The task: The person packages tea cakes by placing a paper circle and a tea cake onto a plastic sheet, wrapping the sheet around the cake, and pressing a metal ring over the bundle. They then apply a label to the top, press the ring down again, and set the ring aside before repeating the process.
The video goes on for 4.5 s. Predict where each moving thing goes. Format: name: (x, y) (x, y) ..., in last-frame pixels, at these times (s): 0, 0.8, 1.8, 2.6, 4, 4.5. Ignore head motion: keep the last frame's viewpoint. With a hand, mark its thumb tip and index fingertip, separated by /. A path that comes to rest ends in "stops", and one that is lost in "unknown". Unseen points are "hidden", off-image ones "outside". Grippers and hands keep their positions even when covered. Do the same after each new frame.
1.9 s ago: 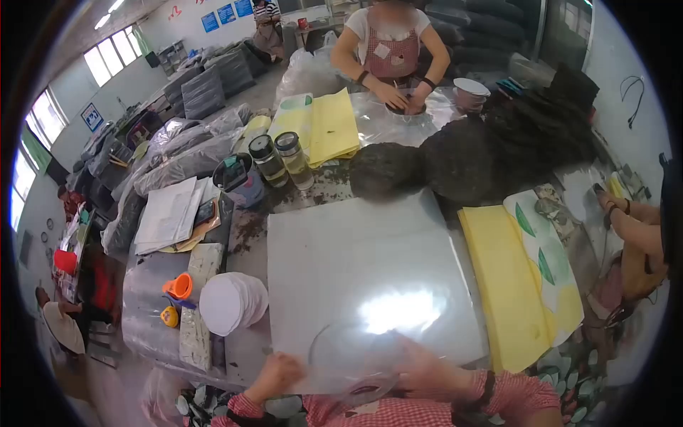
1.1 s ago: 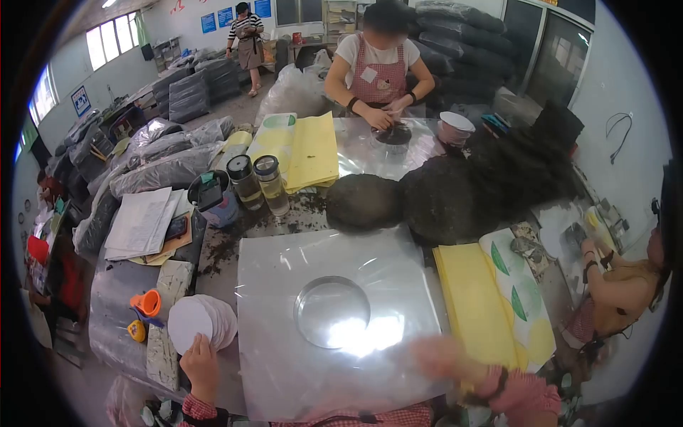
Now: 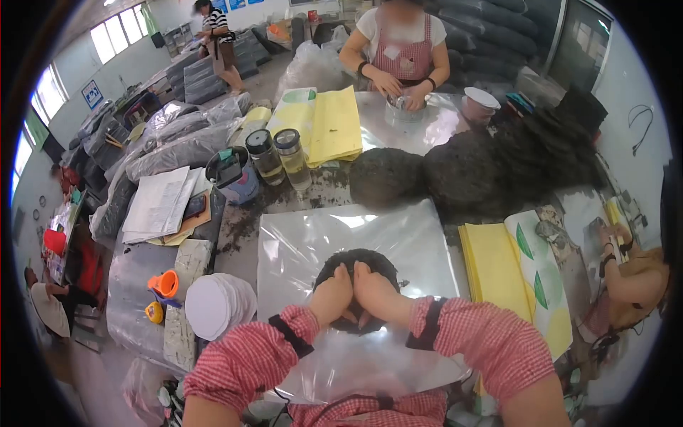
metal ring: (356, 299) (356, 299) (356, 299) (356, 299) (356, 299) (395, 313)
clear plastic sheet: (357, 299) (357, 303) (353, 276) (358, 294) (351, 296) (346, 297)
dark round tea cake: (356, 288) (354, 290) (353, 293) (357, 295) (351, 296) (346, 298)
left hand: (347, 318)/(341, 268) (279, 326)/(264, 303) (359, 297)/(352, 273) (371, 317)/(361, 285) (377, 319)/(370, 287) (354, 325)/(354, 298)
right hand: (356, 300)/(360, 265) (431, 311)/(443, 280) (368, 299)/(365, 283) (427, 302)/(428, 292) (359, 287)/(356, 263) (336, 322)/(327, 288)

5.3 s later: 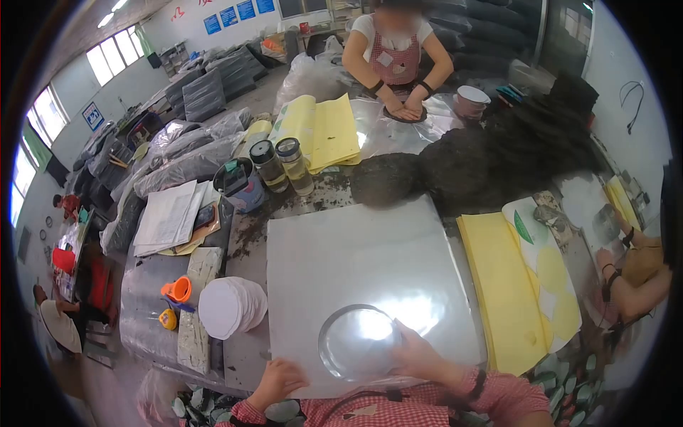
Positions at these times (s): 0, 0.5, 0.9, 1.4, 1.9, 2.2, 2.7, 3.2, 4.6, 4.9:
metal ring: (360, 342) (362, 285) stops
clear plastic sheet: (368, 299) (364, 292) (365, 291) (365, 291) (365, 291) (365, 291) (362, 295) (364, 293) (373, 281) (370, 281)
dark round tea cake: hidden hidden hidden hidden (359, 280) (361, 283) (362, 284) (362, 284) (373, 286) (369, 285)
white paper circle: (223, 307) (223, 307) (221, 305) (363, 283) hidden hidden hidden hidden hidden hidden
left hand: (305, 386)/(301, 381) (306, 375)/(306, 368) (235, 327)/(228, 318) (360, 317)/(361, 307) (360, 304)/(347, 260) (353, 290)/(349, 262) (297, 307)/(295, 303) (359, 334)/(345, 291) (368, 296)/(361, 280) (377, 301)/(370, 269)
right hand: (386, 372)/(383, 353) (384, 330)/(387, 302) (477, 228)/(473, 211) (474, 174)/(468, 160) (364, 309)/(359, 262) (361, 279)/(365, 262) (434, 300)/(441, 285) (444, 295)/(452, 267) (371, 266)/(372, 258) (376, 287)/(372, 281)

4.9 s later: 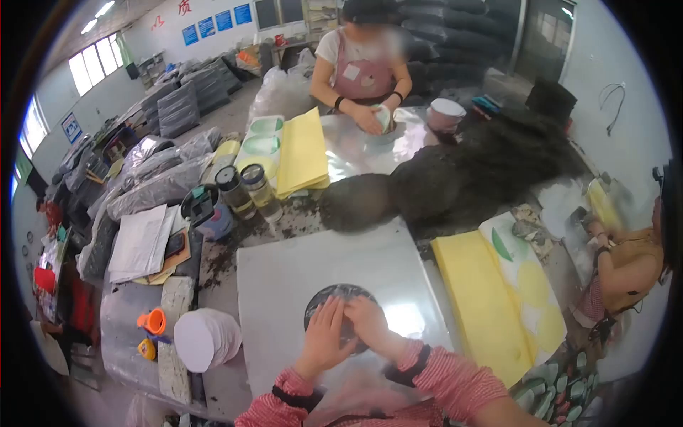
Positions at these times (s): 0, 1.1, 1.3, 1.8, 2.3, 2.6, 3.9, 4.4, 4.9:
metal ring: (341, 318) (341, 318) (341, 318) (341, 318) (384, 335) (343, 371) (334, 321) stops
clear plastic sheet: (341, 317) (342, 322) (340, 321) (339, 318) (331, 323) outside hidden hidden hidden
dark round tea cake: (341, 318) (342, 321) (340, 320) (340, 318) (331, 324) outside hidden hidden hidden
dark round tea cake: hidden hidden hidden hidden hidden hidden hidden (429, 185) (337, 308)
round green label: hidden (525, 269) (415, 304) (337, 311) (330, 322) outside hidden hidden hidden
left hand: (351, 334)/(341, 303) (357, 333)/(339, 300) (357, 334)/(344, 303) (347, 338)/(332, 307) (346, 358)/(344, 328) (310, 393)/(301, 376) (215, 358)/(201, 347) (215, 359)/(210, 353) (317, 342)/(311, 328)
right hand: (349, 319)/(344, 313) (502, 242)/(500, 243) (411, 319)/(414, 296) (332, 334)/(328, 295) (336, 336)/(324, 307) (314, 382)/(307, 371) (401, 417)/(394, 410) (444, 191)/(447, 196) (374, 318)/(377, 318)

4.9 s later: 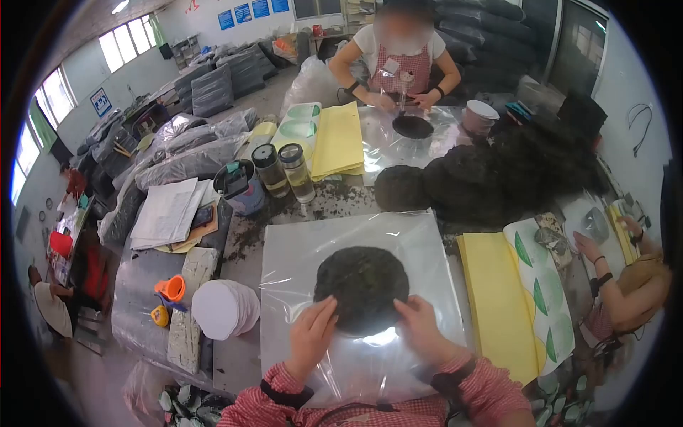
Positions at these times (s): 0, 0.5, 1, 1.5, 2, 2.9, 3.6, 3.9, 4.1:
clear plastic sheet: (361, 307) (361, 307) (361, 307) (356, 310) (357, 292) (355, 308) stops
dark round tea cake: (362, 289) (357, 298) (354, 300) (354, 300) (356, 303) (356, 308) stops
round green label: hidden hidden (559, 338) (559, 338) (559, 338) (559, 338) (564, 333) (589, 351) (588, 305)
left hand: (338, 320)/(335, 305) (346, 314)/(344, 273) (268, 316)/(249, 303) (320, 341)/(314, 327) (346, 313)/(331, 293) (372, 323)/(361, 288) (373, 325)/(360, 289) (373, 323)/(359, 287) (375, 321)/(366, 290)
right hand: (396, 303)/(399, 304) (364, 299)/(360, 276) (430, 302)/(449, 282) (409, 334)/(426, 294) (357, 304)/(352, 291) (432, 311)/(433, 299) (553, 341)/(555, 344) (599, 367)/(596, 371) (568, 327)/(577, 319)

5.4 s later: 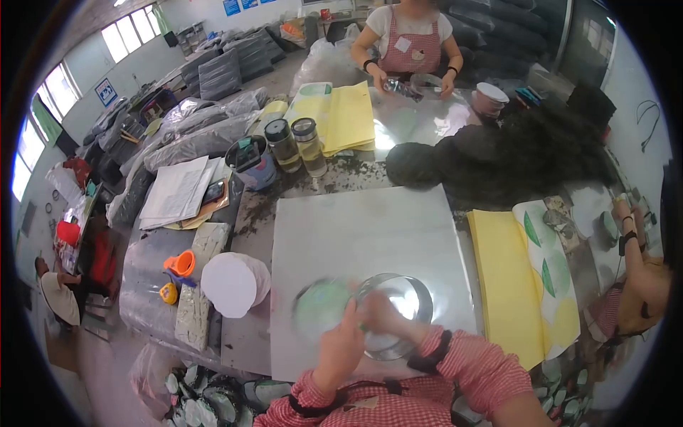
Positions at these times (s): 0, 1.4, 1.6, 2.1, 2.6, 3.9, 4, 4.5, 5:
metal ring: (393, 315) (369, 275) stops
clear plastic sheet: hidden (372, 277) (372, 277) (372, 277) (372, 277) (372, 278) (372, 272) (371, 262) (370, 278)
dark round tea cake: hidden hidden (466, 165) (438, 180) (367, 263) (368, 276) (368, 276) (369, 277) (369, 282)
white paper circle: (227, 283) (226, 275) (226, 273) (370, 250) hidden hidden hidden hidden hidden
left hand: (357, 326)/(352, 298) (241, 305)/(234, 292) (239, 302)/(235, 293) (361, 298)/(366, 289) (360, 297)/(344, 244) (362, 312)/(354, 298) (369, 300)/(359, 294) (374, 278)/(372, 256) (365, 284)/(362, 270)
right hand: (354, 311)/(350, 285) (434, 356)/(428, 346) (478, 191)/(486, 167) (457, 215)/(447, 193) (375, 304)/(380, 248) (405, 324)/(432, 272) (402, 297)/(426, 261) (374, 288)/(365, 269) (383, 250)/(372, 247)

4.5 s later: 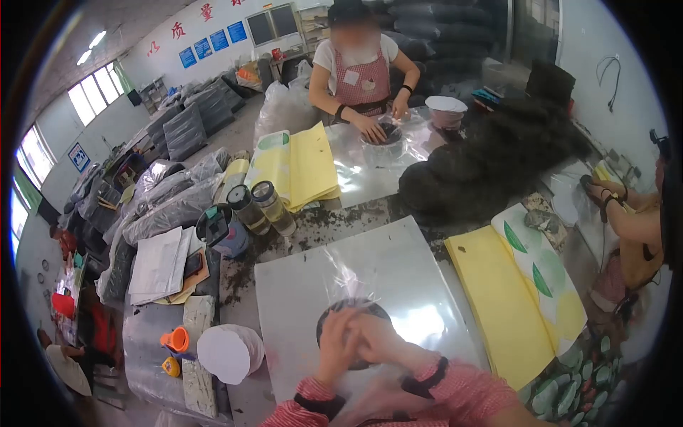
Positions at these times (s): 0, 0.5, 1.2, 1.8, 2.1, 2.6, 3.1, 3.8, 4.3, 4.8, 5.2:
metal ring: (354, 333) (354, 333) (354, 333) (354, 333) (354, 333) (354, 333) (358, 340) (339, 384) outside (356, 323) (356, 323)
clear plastic sheet: (352, 318) (354, 335) (352, 337) (356, 337) (356, 339) (353, 338) (355, 341) hidden hidden hidden hidden
round green label: (549, 273) (549, 273) (549, 273) (550, 273) (597, 289) (352, 339) (351, 338) hidden hidden hidden hidden
left hand: (359, 333)/(352, 312) (353, 337)/(347, 325) (364, 349)/(353, 323) (374, 350)/(356, 322) (377, 348)/(352, 318) (376, 355)/(365, 327) (328, 356)/(317, 338) (311, 417)/(304, 410) (280, 399)/(279, 396) (243, 371)/(229, 361) (241, 374)/(231, 363)
right hand: (362, 341)/(348, 325) (360, 308)/(350, 306) (367, 338)/(357, 328) (541, 287)/(546, 283) (592, 290)/(591, 288) (367, 365)/(363, 327) (336, 366)/(324, 334) (351, 397)/(342, 377) outside/(360, 424) (416, 426)/(409, 421) (465, 179)/(458, 161)

